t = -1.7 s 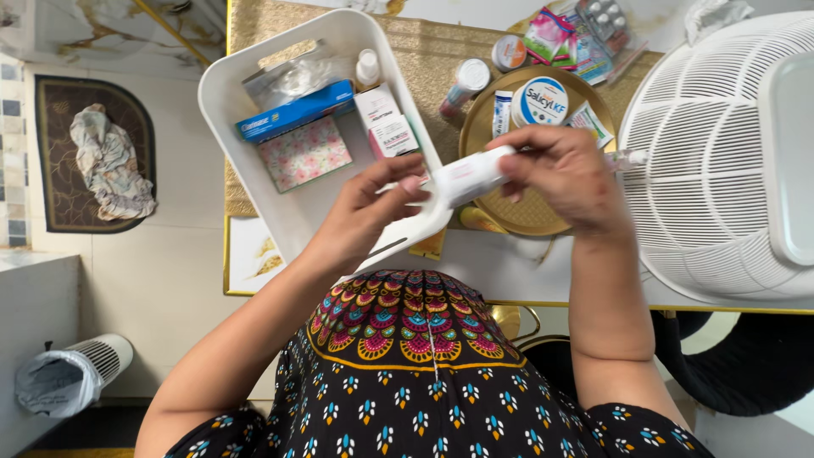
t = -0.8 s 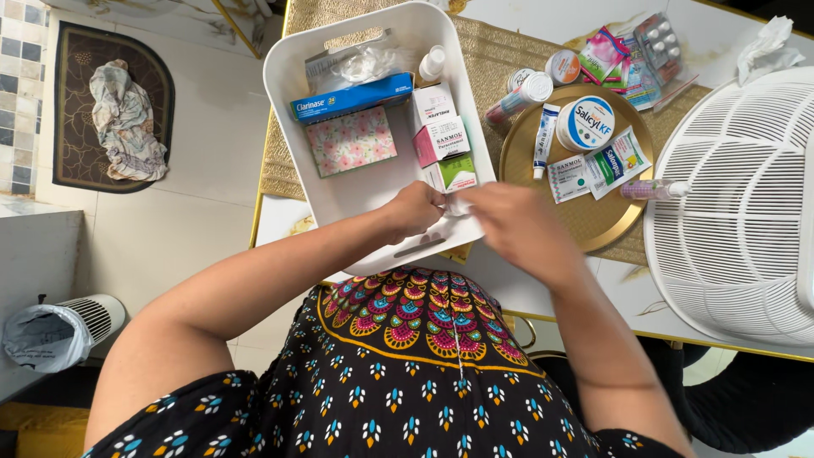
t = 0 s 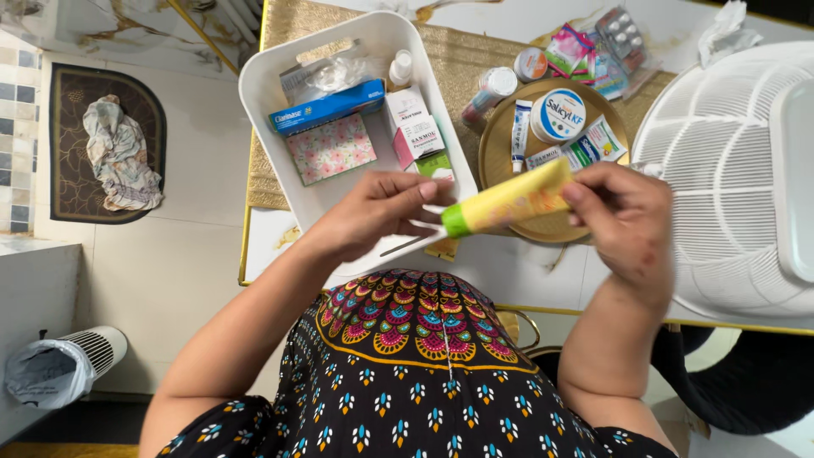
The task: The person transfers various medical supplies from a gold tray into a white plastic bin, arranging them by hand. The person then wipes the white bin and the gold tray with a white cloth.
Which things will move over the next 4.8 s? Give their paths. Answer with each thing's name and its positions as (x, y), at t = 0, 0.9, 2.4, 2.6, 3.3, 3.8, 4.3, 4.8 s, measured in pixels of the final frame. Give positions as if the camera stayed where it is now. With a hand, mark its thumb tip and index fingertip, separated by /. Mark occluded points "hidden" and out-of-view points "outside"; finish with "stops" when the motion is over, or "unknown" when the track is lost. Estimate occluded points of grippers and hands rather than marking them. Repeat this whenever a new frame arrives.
yellow tube with green cap: (511, 201) (448, 188) (392, 111) stops
yellow tube with green cap: (441, 249) (441, 249) (441, 249) (441, 249) (540, 280) (479, 204) (447, 200) (410, 147)
left hand: (427, 194)/(449, 189) (425, 234)/(432, 209) (366, 193)/(364, 157) (376, 203)/(365, 160) (513, 279)/(551, 232) (483, 251)/(464, 203) (462, 260)/(442, 201) (404, 198)/(399, 162)
right hand: (567, 187)/(567, 191) (488, 143)/(472, 166) (511, 147)/(507, 143) (488, 236)/(496, 216) (556, 258)/(525, 272) (500, 153)/(496, 163) (459, 143)/(451, 164) (413, 155)/(423, 156)

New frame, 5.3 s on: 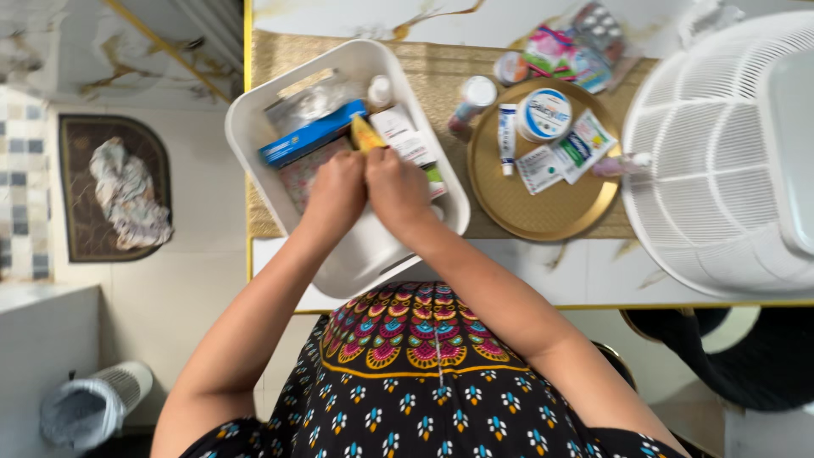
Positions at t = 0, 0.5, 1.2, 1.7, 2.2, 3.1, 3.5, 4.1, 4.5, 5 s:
yellow tube with green cap: (373, 146) (374, 166) stops
pink spray bottle: (621, 164) (621, 164) (539, 176) (426, 204) (391, 192) stops
tablet tube with white cap: (471, 104) (471, 104) (471, 104) (471, 104) (471, 104) (471, 104) (470, 105) (373, 146) (320, 107) (327, 153)
left hand: (361, 177)/(361, 171) (383, 200)/(359, 196) (432, 223)/(430, 187) (428, 247)/(417, 213) (386, 200)/(389, 188) (373, 201)/(368, 181) (298, 225)/(283, 194) (325, 176)/(326, 140) (285, 140)/(288, 106) (298, 187)/(291, 155)
right hand: (379, 172)/(378, 165) (524, 147)/(521, 155) (584, 163)/(570, 138) (448, 181)/(424, 156) (396, 200)/(391, 189) (492, 113)/(509, 83) (461, 103)/(477, 81) (390, 136)/(395, 124) (386, 154)/(383, 141) (377, 162)/(379, 146)

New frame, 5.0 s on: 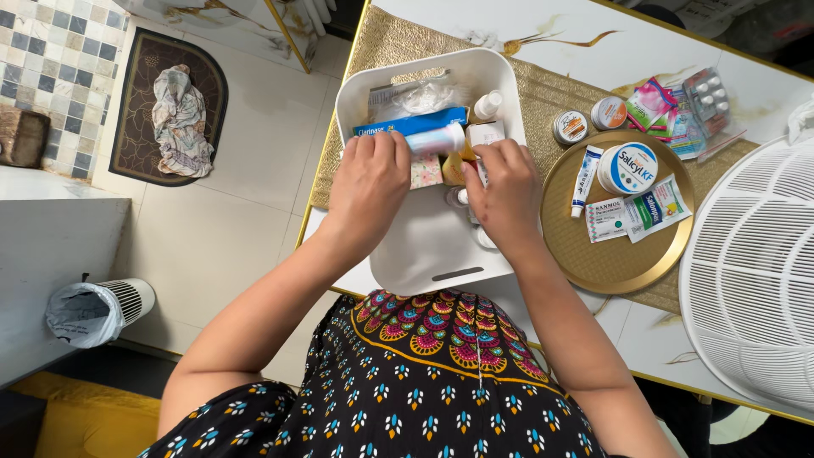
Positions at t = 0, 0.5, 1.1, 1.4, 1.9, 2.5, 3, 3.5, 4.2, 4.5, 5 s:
tablet tube with white cap: (424, 142) (451, 106) (439, 94) (412, 65) (446, 108) (475, 208) (490, 230) (473, 218) (485, 222) stops
round blue and white Salicyl KF tub: (630, 168) (630, 168) (630, 168) (630, 168) (630, 168) (630, 168) (630, 168) (630, 168) (642, 166) (647, 177) (591, 269)
left hand: (385, 167)/(389, 134) (404, 136)/(413, 102) (391, 117)/(413, 85) (366, 87)/(380, 54) (406, 124)/(427, 92) (444, 236)/(460, 205) (457, 243)/(455, 232) (455, 236)/(446, 229) (471, 250)/(457, 230) (482, 264)/(472, 247) (577, 246)/(587, 229)
right hand: (467, 165)/(475, 151) (465, 170)/(471, 161) (464, 173)/(469, 163) (469, 173)/(472, 163) (470, 188)/(474, 164) (469, 208)/(478, 182) (490, 246)/(496, 219) (475, 231)/(477, 191) (601, 182)/(689, 151) (606, 182)/(683, 155) (522, 315)/(614, 227)

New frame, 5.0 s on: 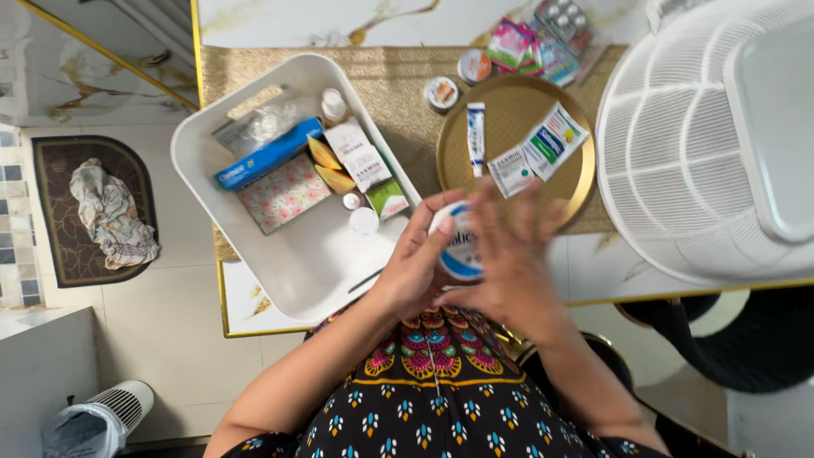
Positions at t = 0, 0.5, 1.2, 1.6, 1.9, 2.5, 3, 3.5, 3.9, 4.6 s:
round blue and white Salicyl KF tub: (463, 239) (427, 236) (406, 256) (356, 261) (307, 258) (317, 249) stops
small jar with white lid and black lettering: (441, 93) (441, 93) (441, 93) (441, 93) (441, 93) (441, 93) (441, 93) (449, 113) (415, 240) (413, 264)
left hand: (447, 221)/(462, 198) (384, 213)/(420, 188) (329, 230)/(404, 207) (280, 248)/(326, 197) (263, 249)/(236, 214) (258, 247)/(232, 218) (280, 244)/(237, 213) (355, 241)/(348, 209) (386, 238)/(407, 216) (384, 253)/(410, 235)
right hand: (434, 301)/(473, 191) (499, 260)/(502, 244) (453, 258)/(450, 227) (391, 260)/(391, 220) (324, 259)/(324, 243) (327, 233)/(324, 226) (444, 102)/(466, 78) (429, 126)/(454, 94) (395, 256)/(414, 219) (438, 234)/(430, 243)

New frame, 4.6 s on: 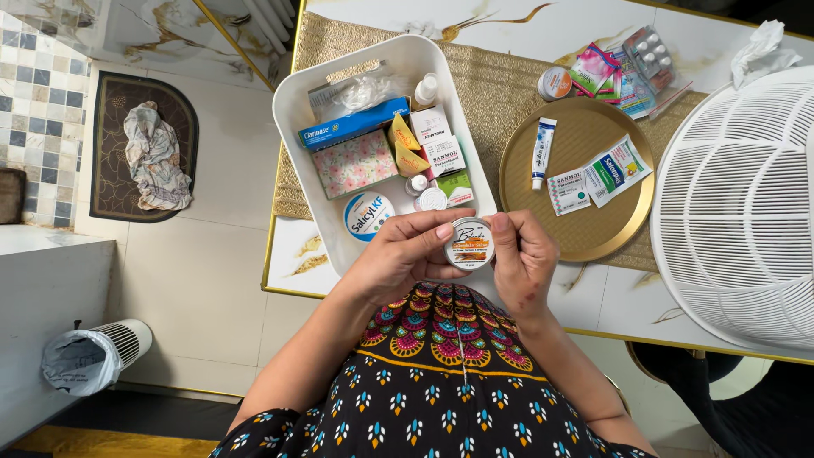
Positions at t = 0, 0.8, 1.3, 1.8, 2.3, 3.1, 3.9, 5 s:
small jar with white lid and black lettering: (468, 243) (447, 224) (441, 248) (437, 273) (427, 255) hidden hidden (345, 217)
small jar with orange and white lid: (555, 83) (554, 88) (469, 230) (461, 253) (453, 243) (354, 219) (338, 229) hidden
left hand: (444, 227)/(469, 216) (426, 208)/(448, 201) (439, 228)/(457, 218) (435, 248)/(455, 241) (414, 233)/(442, 221) (309, 209)/(275, 165) (321, 226)/(299, 185) (323, 227)/(299, 185)
right hand: (500, 219)/(488, 228) (536, 94)/(565, 81) (482, 255)/(479, 182) (454, 254)/(454, 229) (443, 270)/(452, 209) (366, 239)/(344, 194) (354, 238)/(334, 213) (370, 223)/(363, 192)

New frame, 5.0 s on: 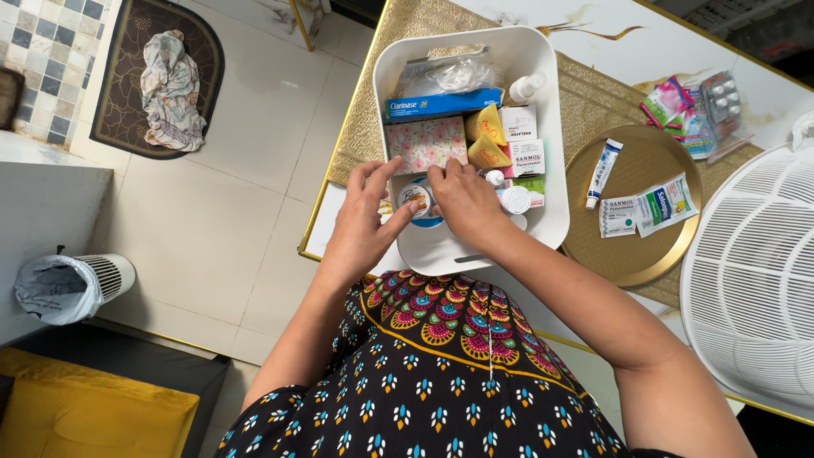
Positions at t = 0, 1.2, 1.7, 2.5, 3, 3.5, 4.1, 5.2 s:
small jar with white lid and black lettering: (415, 200) (432, 235) (426, 237) hidden hidden hidden hidden (508, 188)
white Sanmol paracetamol packet: (618, 216) (618, 216) (618, 216) (618, 216) (618, 216) (618, 216) (618, 216) (561, 281)
left hand: (417, 206)/(399, 158) (413, 210)/(400, 160) (408, 211)/(401, 161) (449, 212)/(461, 198) (444, 205)/(457, 187) (443, 201)/(459, 183) (447, 196)/(454, 178) (597, 253)/(587, 274)
right hand: (437, 210)/(438, 178) (430, 201)/(419, 185) (441, 232)/(435, 224) (557, 213)/(568, 185) (544, 248)/(554, 228) (536, 245)/(545, 228) (543, 246)/(551, 231) (619, 292)/(610, 290)

